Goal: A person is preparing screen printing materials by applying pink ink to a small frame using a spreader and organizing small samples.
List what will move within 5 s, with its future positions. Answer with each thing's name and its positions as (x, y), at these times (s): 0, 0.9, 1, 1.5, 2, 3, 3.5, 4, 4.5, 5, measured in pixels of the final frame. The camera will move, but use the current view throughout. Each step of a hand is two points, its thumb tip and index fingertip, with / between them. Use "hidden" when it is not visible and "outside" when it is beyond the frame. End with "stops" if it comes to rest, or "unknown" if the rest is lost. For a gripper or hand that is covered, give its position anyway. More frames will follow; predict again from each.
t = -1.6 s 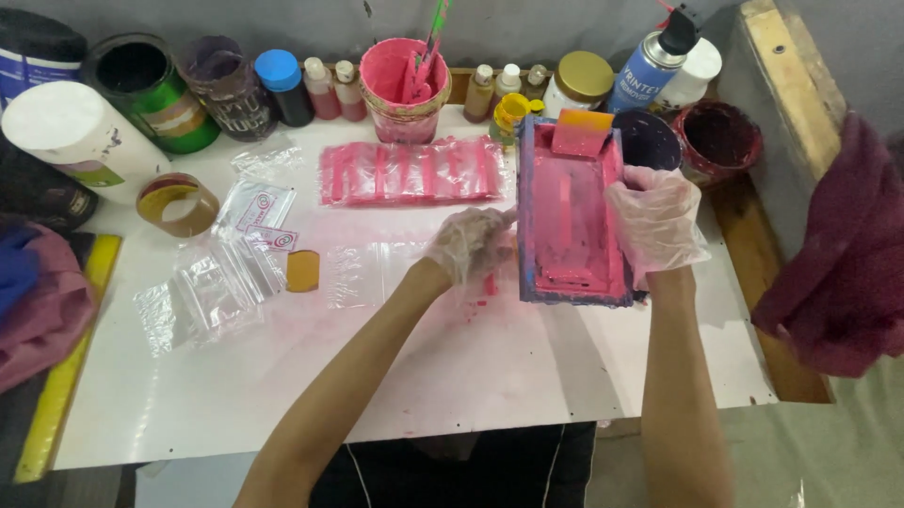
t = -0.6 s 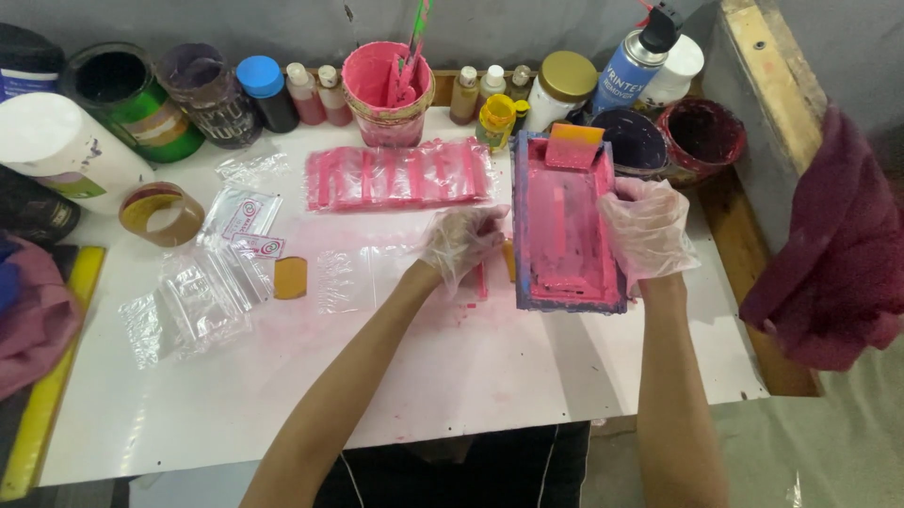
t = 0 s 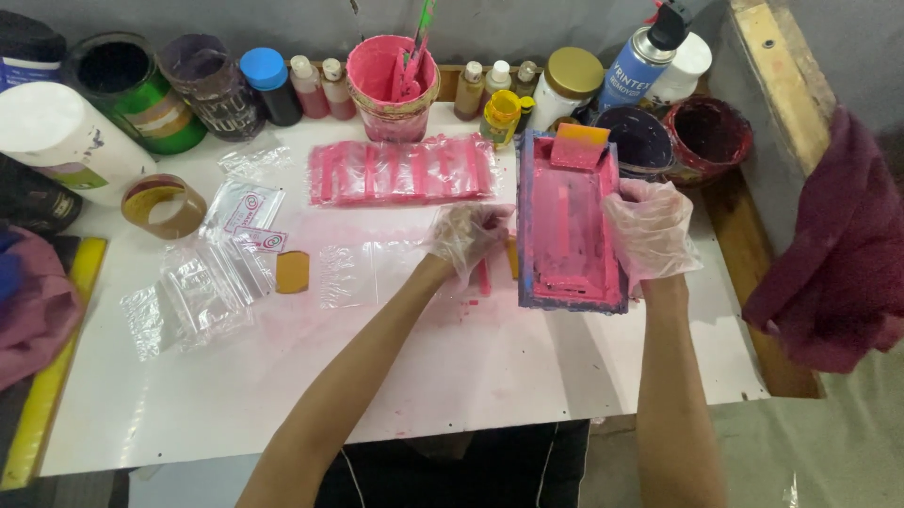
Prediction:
blue screen printing frame with pink ink: (571, 222) (442, 265) (433, 267) (408, 256) (455, 196) (424, 277) (425, 277) (439, 254) (434, 263) (430, 280)
orange squeegee coated in pink ink: (579, 147) (432, 188) (421, 191) (402, 178) (465, 117) (436, 216) (433, 217) (453, 189) (439, 204) (435, 222)
left hand: (507, 234)/(510, 218) (410, 241)/(379, 197) (397, 241)/(369, 202) (374, 235)/(357, 197) (413, 160)/(391, 111) (394, 260)/(369, 217) (394, 257)/(371, 221) (407, 232)/(382, 195) (400, 240)/(378, 206) (399, 260)/(379, 228)
right hand: (598, 196)/(596, 182) (479, 229)/(475, 226) (465, 233)/(461, 231) (434, 169)/(426, 146) (478, 121)/(477, 112) (442, 221)/(440, 209) (441, 219)/(440, 210) (462, 194)/(462, 182) (447, 205)/(449, 189) (443, 225)/(440, 216)

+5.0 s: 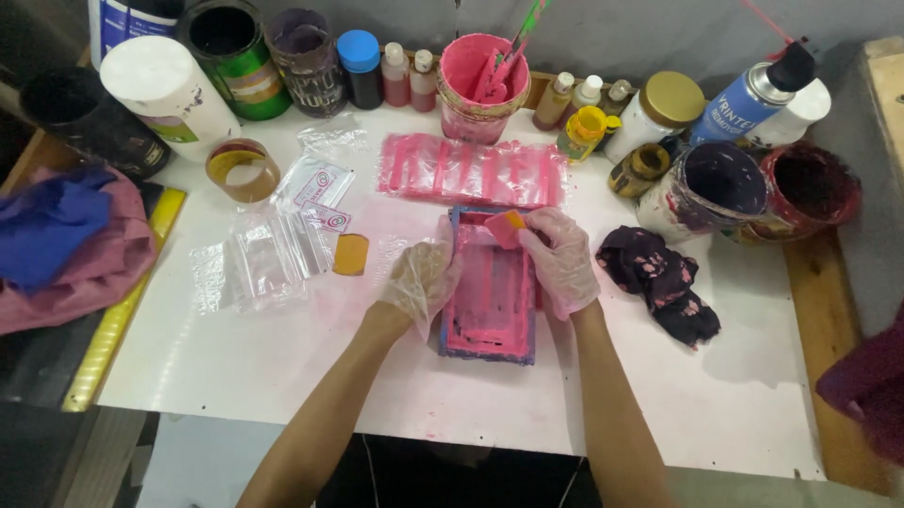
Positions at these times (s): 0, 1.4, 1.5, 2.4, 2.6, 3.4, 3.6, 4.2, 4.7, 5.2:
orange squeegee coated in pink ink: (506, 227) (501, 223) (503, 224) (483, 267) (482, 325) (477, 245) (476, 308) (480, 241) (477, 268) (475, 291)
left hand: (464, 259)/(447, 223) (460, 256)/(442, 220) (460, 256)/(442, 219) (452, 260)/(441, 220) (450, 259)/(441, 221) (455, 265)/(438, 221) (453, 264)/(439, 221) (450, 265)/(438, 219) (448, 265)/(438, 219) (453, 269)/(447, 265)
right hand: (514, 231)/(512, 222) (513, 228)/(513, 220) (513, 228)/(514, 221) (485, 284)/(493, 280) (485, 328)/(489, 329) (478, 253)/(487, 256) (473, 313)/(484, 316) (473, 264)/(483, 262) (473, 290)/(485, 293) (477, 305)/(484, 294)

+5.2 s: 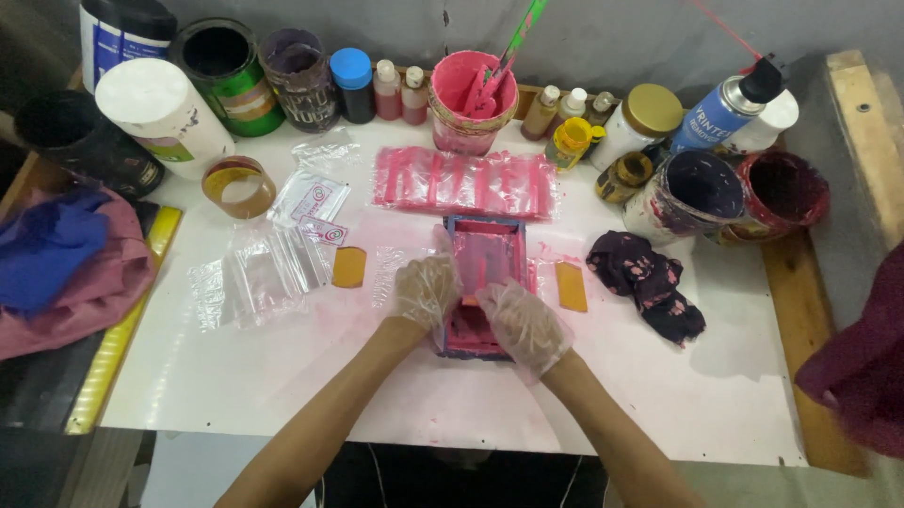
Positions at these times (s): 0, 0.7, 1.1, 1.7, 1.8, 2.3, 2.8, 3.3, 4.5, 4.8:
blue screen printing frame with pink ink: (483, 286) (484, 287) (485, 288) (485, 291) (485, 290) (486, 289) (486, 291) (488, 290) (395, 242) (456, 275)
orange squeegee coated in pink ink: (473, 299) (475, 294) (472, 330) (476, 262) (474, 299) (482, 232) (488, 229) (488, 229) (372, 168) (461, 204)
left hand: (453, 280)/(446, 275) (456, 281)/(436, 234) (450, 277)/(439, 234) (455, 281)/(439, 235) (459, 285)/(439, 236) (450, 276)/(438, 234) (453, 279)/(442, 238) (468, 263)/(446, 235) (365, 227)/(354, 216) (436, 253)/(414, 210)
right hand: (476, 312)/(482, 301) (473, 294)/(486, 289) (477, 333)/(479, 331) (474, 275)/(490, 277) (470, 304)/(485, 304) (491, 241)/(491, 238) (631, 222)/(602, 192) (613, 249)/(594, 207) (617, 224)/(606, 217) (503, 209)/(491, 182)

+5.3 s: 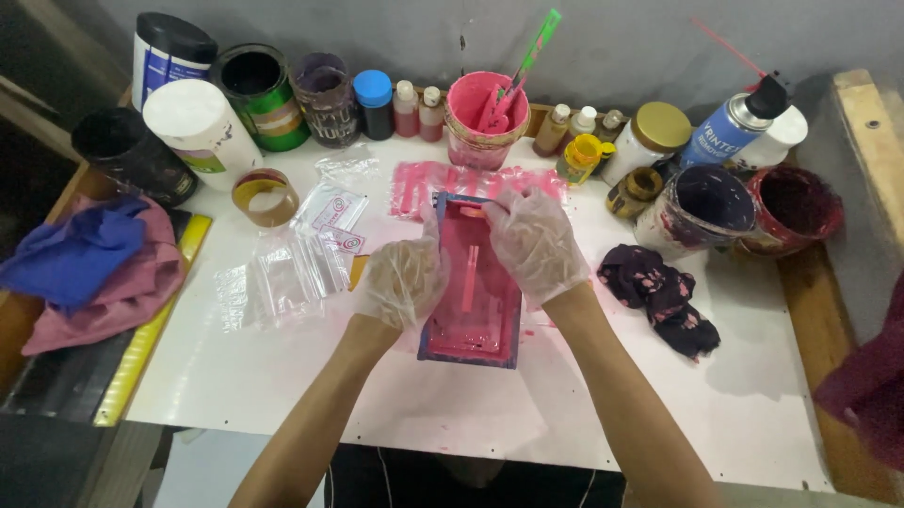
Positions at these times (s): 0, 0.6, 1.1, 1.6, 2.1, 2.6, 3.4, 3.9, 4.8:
blue screen printing frame with pink ink: (472, 281) (460, 253) (459, 237) (473, 250) (449, 283) (467, 264) (453, 290) stops
orange squeegee coated in pink ink: (475, 213) (468, 261) (445, 295) (501, 201) (466, 239) (495, 220) (473, 250) (474, 252) (464, 241)
left hand: (444, 254)/(425, 222) (420, 239)/(418, 229) (400, 222)/(401, 205) (441, 217)/(421, 181) (417, 270)/(410, 244) (424, 245)/(425, 247) (415, 275)/(408, 245) (425, 274)/(408, 235) (417, 276)/(406, 238)
right hand: (492, 218)/(492, 214) (484, 274)/(484, 265) (471, 299)/(446, 288) (508, 205)/(512, 192) (465, 241)/(476, 229) (495, 218)/(501, 210) (479, 248)/(485, 237) (480, 252)/(487, 242) (467, 245)/(471, 236)

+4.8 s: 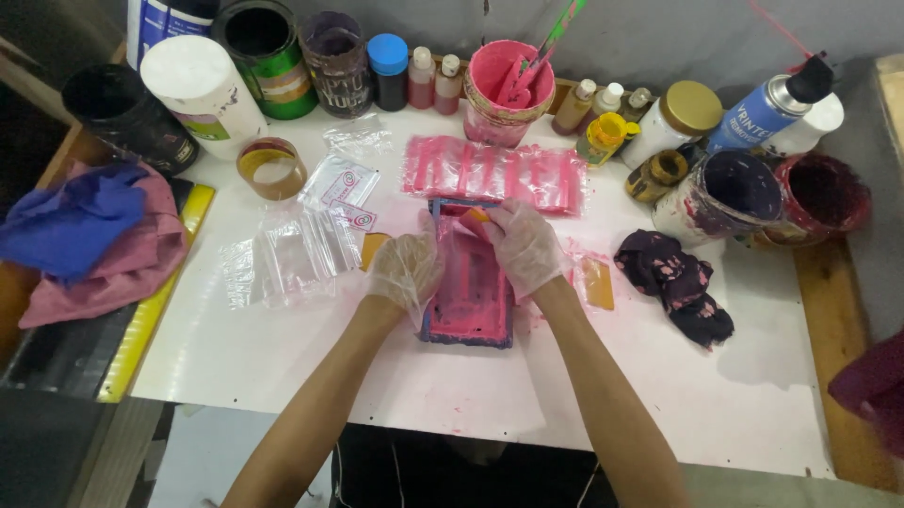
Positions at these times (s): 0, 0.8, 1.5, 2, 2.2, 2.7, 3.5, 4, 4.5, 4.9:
orange squeegee coated in pink ink: (477, 222) (458, 289) (457, 283) (463, 285) (466, 255) (464, 245) (460, 286) (464, 239) (459, 308) (460, 270)
right hand: (482, 226)/(485, 217) (458, 294)/(467, 297) (462, 285)/(471, 294) (467, 293)/(475, 295) (467, 259)/(476, 257) (469, 250)/(479, 254) (475, 278)/(473, 270) (464, 251)/(473, 252) (466, 315)/(476, 316) (468, 284)/(474, 282)

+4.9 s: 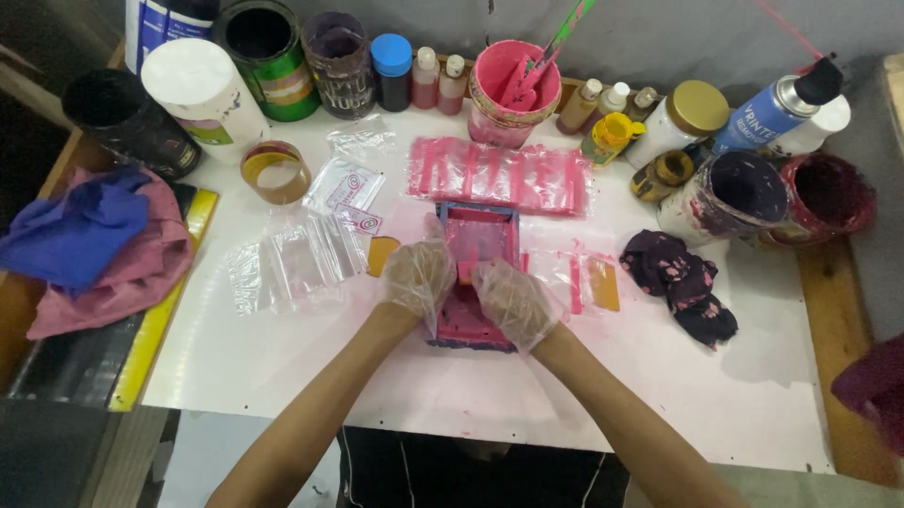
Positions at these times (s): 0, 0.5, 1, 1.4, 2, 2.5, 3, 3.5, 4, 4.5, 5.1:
blue screen printing frame with pink ink: (475, 277) (476, 277) (476, 277) (473, 279) (476, 277) (474, 278) (477, 278) (477, 278) (455, 261) (368, 224) (467, 269)
orange squeegee coated in pink ink: (468, 274) (470, 245) (468, 322) (468, 254) (466, 310) (459, 216) (477, 215) (478, 214) (450, 194) (333, 143) (462, 188)
left hand: (437, 263)/(428, 221) (440, 265)/(429, 224) (439, 266)/(428, 225) (434, 266)/(427, 222) (436, 267)/(427, 222) (432, 265)/(425, 220) (439, 269)/(429, 223) (453, 260)/(430, 222) (436, 237)/(413, 206) (322, 209)/(311, 185) (431, 240)/(415, 196)
right hand: (475, 287)/(481, 285) (478, 257)/(485, 259) (470, 318)/(480, 330) (471, 258)/(486, 248) (469, 311)/(477, 315) (487, 223)/(478, 219) (520, 208)/(521, 194) (592, 227)/(576, 195) (572, 228)/(559, 190) (621, 215)/(590, 192) (481, 197)/(474, 163)

